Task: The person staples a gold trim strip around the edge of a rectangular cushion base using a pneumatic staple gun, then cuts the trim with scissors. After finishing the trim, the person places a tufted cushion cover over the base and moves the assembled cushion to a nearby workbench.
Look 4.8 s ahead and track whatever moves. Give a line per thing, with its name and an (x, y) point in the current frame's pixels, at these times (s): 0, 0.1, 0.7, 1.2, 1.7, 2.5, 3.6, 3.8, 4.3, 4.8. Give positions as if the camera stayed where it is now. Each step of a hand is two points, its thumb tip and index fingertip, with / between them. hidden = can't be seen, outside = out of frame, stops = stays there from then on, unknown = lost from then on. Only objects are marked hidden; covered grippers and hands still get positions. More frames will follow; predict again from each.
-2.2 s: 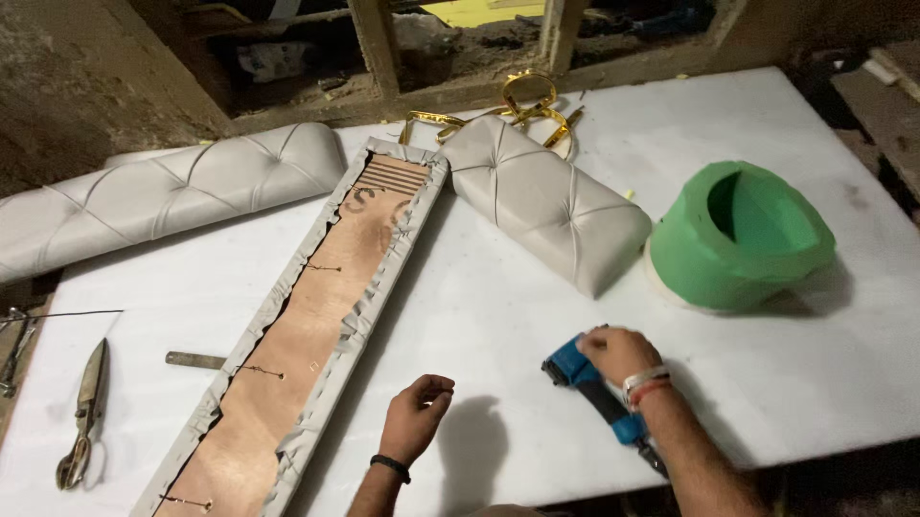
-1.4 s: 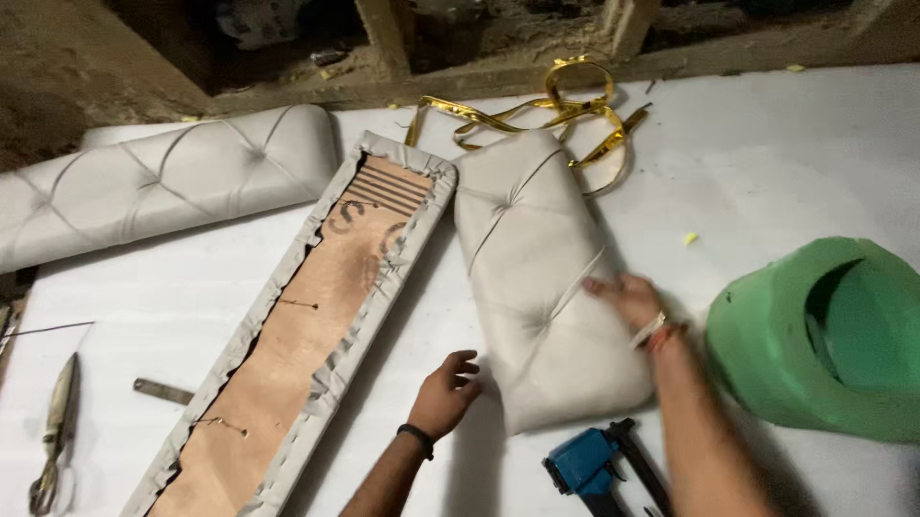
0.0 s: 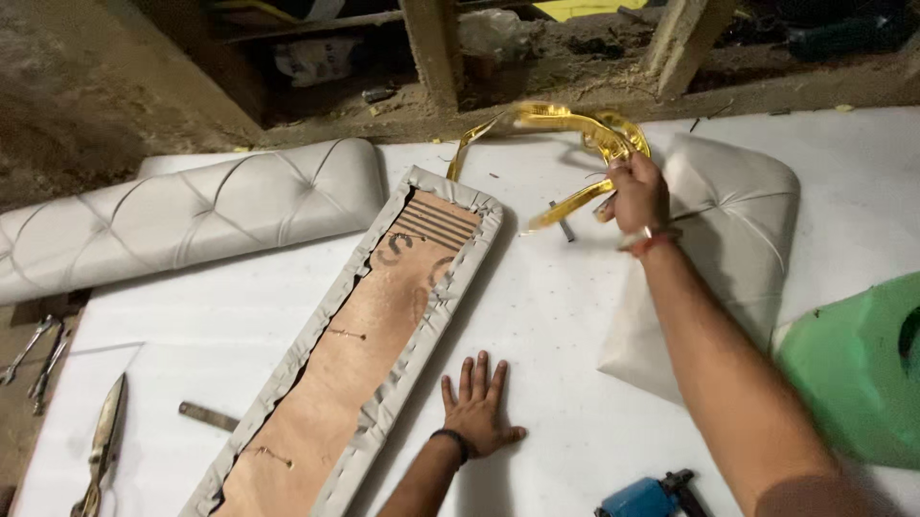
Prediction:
gold trim strip: (582, 144) (564, 178) outside outside outside outside outside outside outside outside
long upholstered cushion base: (345, 352) (345, 352) (345, 352) (345, 352) (345, 352) (345, 352) (345, 352) (329, 378) (253, 454) outside
left hand: (522, 439)/(499, 364) (516, 430)/(491, 372) outside outside outside outside outside outside outside outside
right hand: (610, 162)/(607, 169) (599, 202)/(589, 203) outside outside/(395, 503) (376, 502)/(368, 510) outside outside outside outside/(110, 507) outside

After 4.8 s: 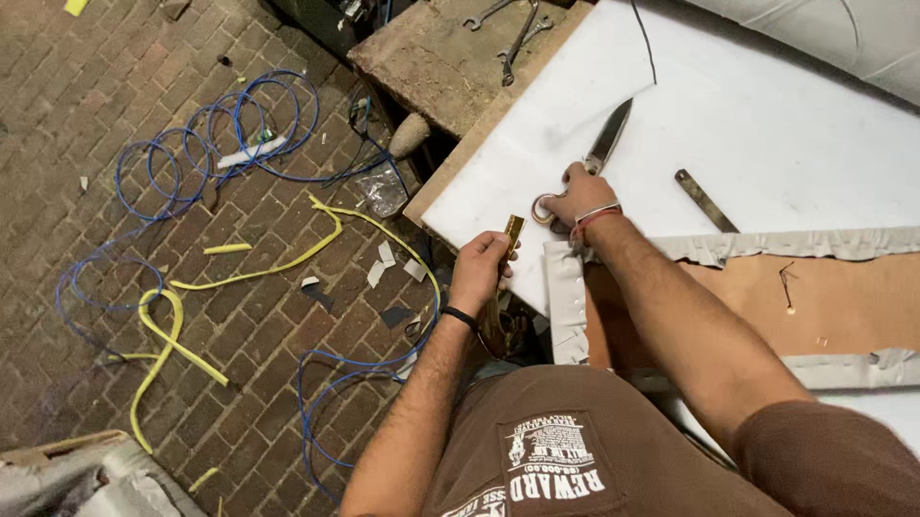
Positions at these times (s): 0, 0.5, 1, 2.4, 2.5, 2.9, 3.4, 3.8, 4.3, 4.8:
gold trim strip: (510, 241) (521, 246) (554, 278) (589, 316) (619, 324) (634, 350) (679, 378) (707, 373) (688, 351) (578, 256)
long upholstered cushion base: (776, 309) (776, 309) (776, 309) (841, 336) (866, 343) outside (877, 478) (883, 505) (820, 472) (751, 436)
large metal scissors: (589, 165) (608, 217) (591, 270) (617, 164) stops
left hand: (502, 238)/(513, 247) (522, 224)/(527, 226) (557, 237)/(563, 242) (589, 304)/(590, 313) (618, 315)/(618, 325) (634, 341)/(638, 347) (687, 361)/(689, 367) (716, 360)/(709, 368) (695, 336)/(690, 344) (576, 255)/(566, 253)
right hand: (540, 200)/(567, 179) (629, 202)/(615, 224) (604, 348)/(595, 340) (724, 247)/(745, 228) (758, 278)/(789, 250) (801, 300)/(837, 282) (797, 344)/(825, 357) (787, 412)/(786, 398) (769, 479)/(767, 468) (782, 212)/(801, 181)

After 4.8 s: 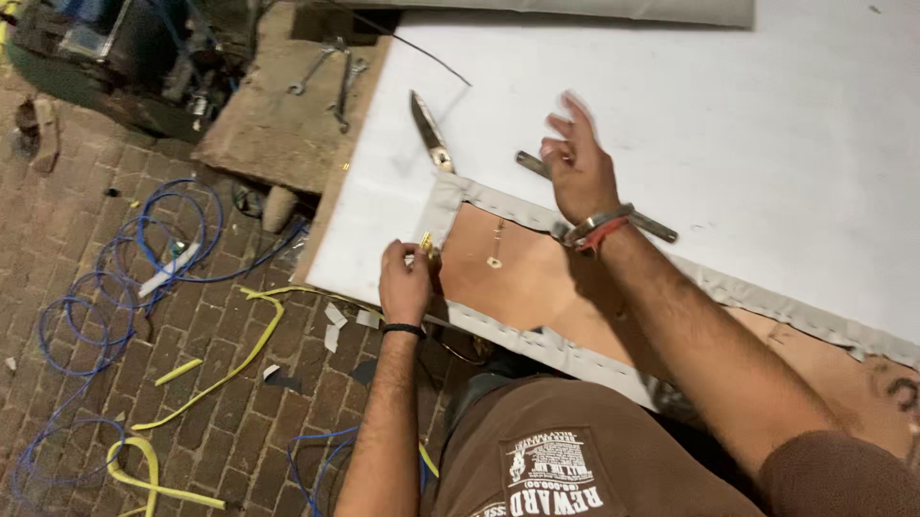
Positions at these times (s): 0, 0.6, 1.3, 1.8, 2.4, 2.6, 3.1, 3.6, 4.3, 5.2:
gold trim strip: (428, 251) (409, 287) (574, 277) (774, 336) (779, 326) (780, 317) (713, 276) (398, 229) (390, 252) (395, 220)
large metal scissors: (436, 144) (432, 142) (460, 110) stops
blue pneumatic staple gun: outside outside outside outside outside outside outside (676, 245) (342, 154) (359, 152)
left hand: (423, 251)/(419, 252) (400, 286)/(397, 291) (569, 276)/(569, 287) (782, 337)/(762, 341) (787, 325)/(763, 322) (784, 313)/(765, 310) (710, 281)/(696, 281) (397, 235)/(391, 240) (389, 200)/(392, 199) (388, 223)/(387, 230)
right hand: (538, 154)/(546, 122) (432, 182)/(450, 160) (764, 315)/(772, 315) outside outside outside outside (673, 275)/(678, 223) (439, 199)/(450, 184) (420, 184)/(438, 174)

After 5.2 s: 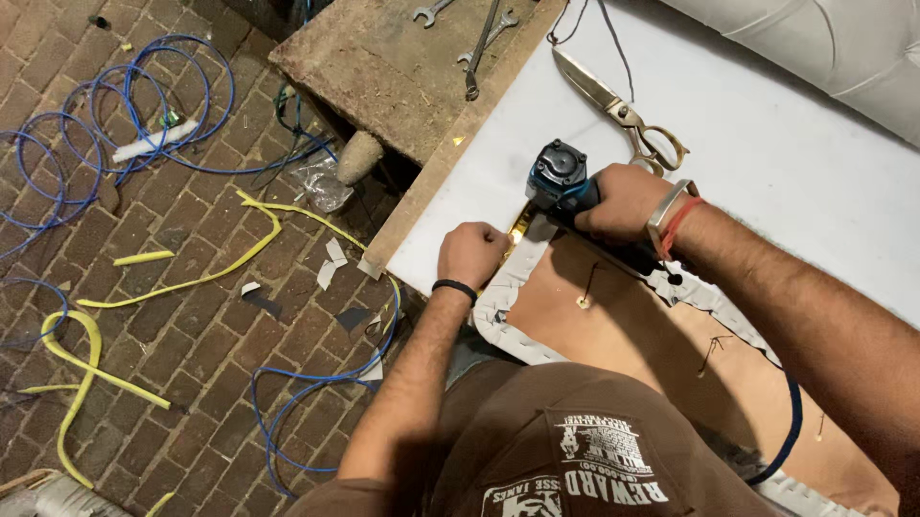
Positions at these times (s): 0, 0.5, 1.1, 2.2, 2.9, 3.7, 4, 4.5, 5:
gold trim strip: (515, 234) (500, 259) (483, 287) (503, 257) (508, 237) (507, 235) (511, 229) (508, 232) (506, 237)
large metal scissors: (624, 115) (624, 115) (624, 115) (624, 115) (625, 112) (565, 338) (528, 315) (505, 313) (499, 312)
blue pneumatic staple gun: (575, 194) (559, 212) (523, 275) (664, 318) (701, 345) stops
left hand: (509, 237)/(499, 240) (485, 274)/(483, 272) (470, 299)/(470, 287) (477, 295)/(474, 286) (469, 283)/(462, 291) (456, 283)/(465, 291) (460, 295)/(468, 298) (459, 296)/(463, 302) (458, 303)/(459, 303)
right hand: (583, 223)/(599, 212) (569, 239)/(586, 228) (540, 294)/(551, 278) (645, 350)/(672, 289) (646, 164)/(652, 149) (620, 375)/(608, 390) (568, 335)/(566, 367) (526, 344)/(541, 367) (524, 355)/(528, 365)

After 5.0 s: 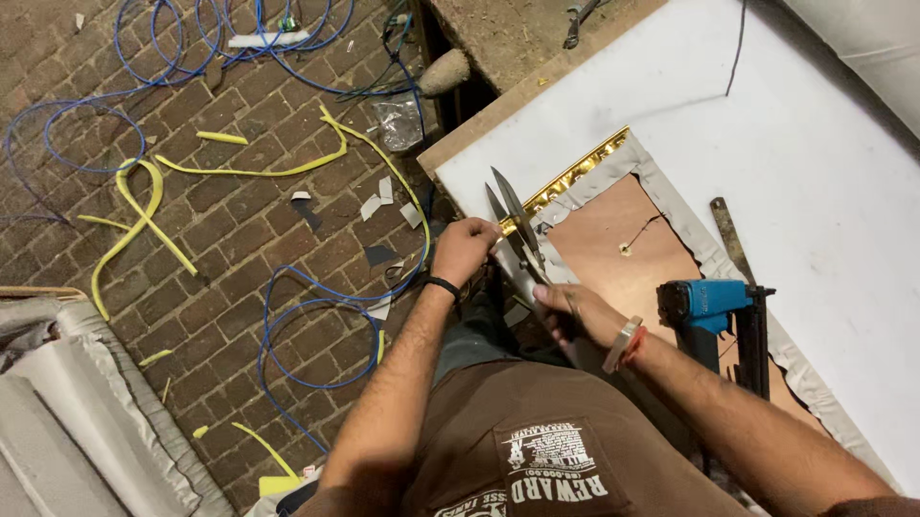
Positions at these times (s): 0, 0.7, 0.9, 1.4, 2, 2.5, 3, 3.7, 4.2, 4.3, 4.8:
gold trim strip: (561, 184) (546, 190) (547, 188) (548, 192) (545, 197) (551, 201) (567, 199) (580, 180) outside outside outside
long upholstered cushion base: (712, 342) (712, 342) (712, 342) (712, 342) (712, 342) (712, 342) (769, 419) outside outside outside outside
large metal scissors: (529, 251) (524, 260) (521, 257) (520, 272) (511, 286) (693, 266) (770, 252) stops
blue pneumatic staple gun: (716, 325) (716, 325) (716, 325) (716, 325) (716, 325) (716, 325) (716, 325) (849, 496) outside outside outside
left hand: (494, 230)/(494, 234) (483, 249)/(487, 257) (483, 245)/(486, 256) (484, 254)/(484, 263) (481, 267)/(490, 278) (483, 239)/(495, 241) (548, 254)/(535, 258) (546, 247)/(552, 245) unknown
right hand: (540, 290)/(538, 309) (530, 305)/(544, 316) (536, 306)/(553, 319) (528, 316)/(541, 323) (528, 343)/(545, 338) (696, 325)/(710, 305) (770, 296)/(782, 293) (763, 480)/(814, 468) outside outside outside

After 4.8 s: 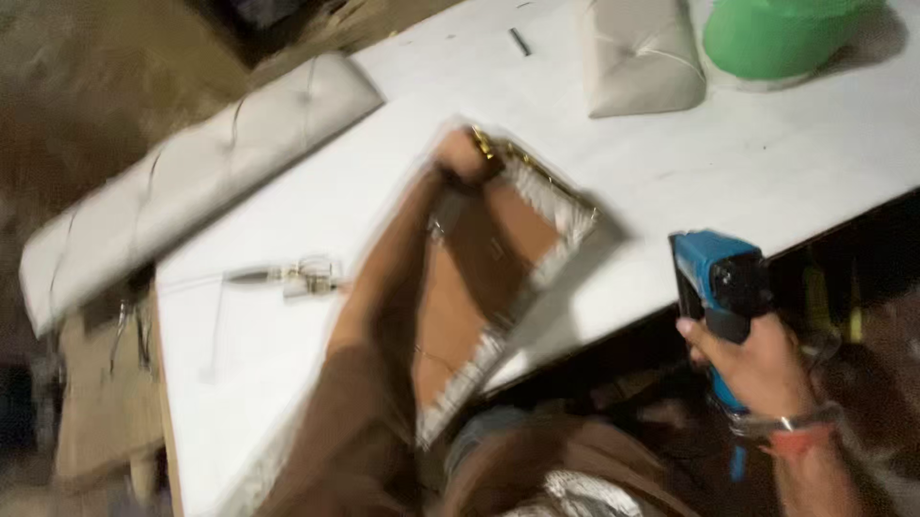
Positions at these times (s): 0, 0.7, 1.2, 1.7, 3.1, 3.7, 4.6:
gold trim strip: (503, 152) (562, 229) (556, 227) (552, 221) (529, 227) (522, 230) (485, 249)
long upholstered cushion base: (438, 316) (467, 312) (448, 309) stops
blue pneumatic staple gun: (719, 294) (577, 239) (578, 184) (549, 174) (518, 168) (508, 174) (480, 199)
left hand: (504, 150)/(490, 145) (539, 216)/(537, 222) (544, 217)/(539, 222) (544, 213)/(539, 224) (522, 223)/(521, 232) (508, 247)/(506, 241) (472, 256)/(468, 261)
right hand: (683, 328)/(696, 311) (578, 294)/(591, 291) (589, 236)/(602, 242) (570, 218)/(575, 223) (548, 217)/(561, 221) (539, 225)/(555, 228) (512, 241)/(521, 241)

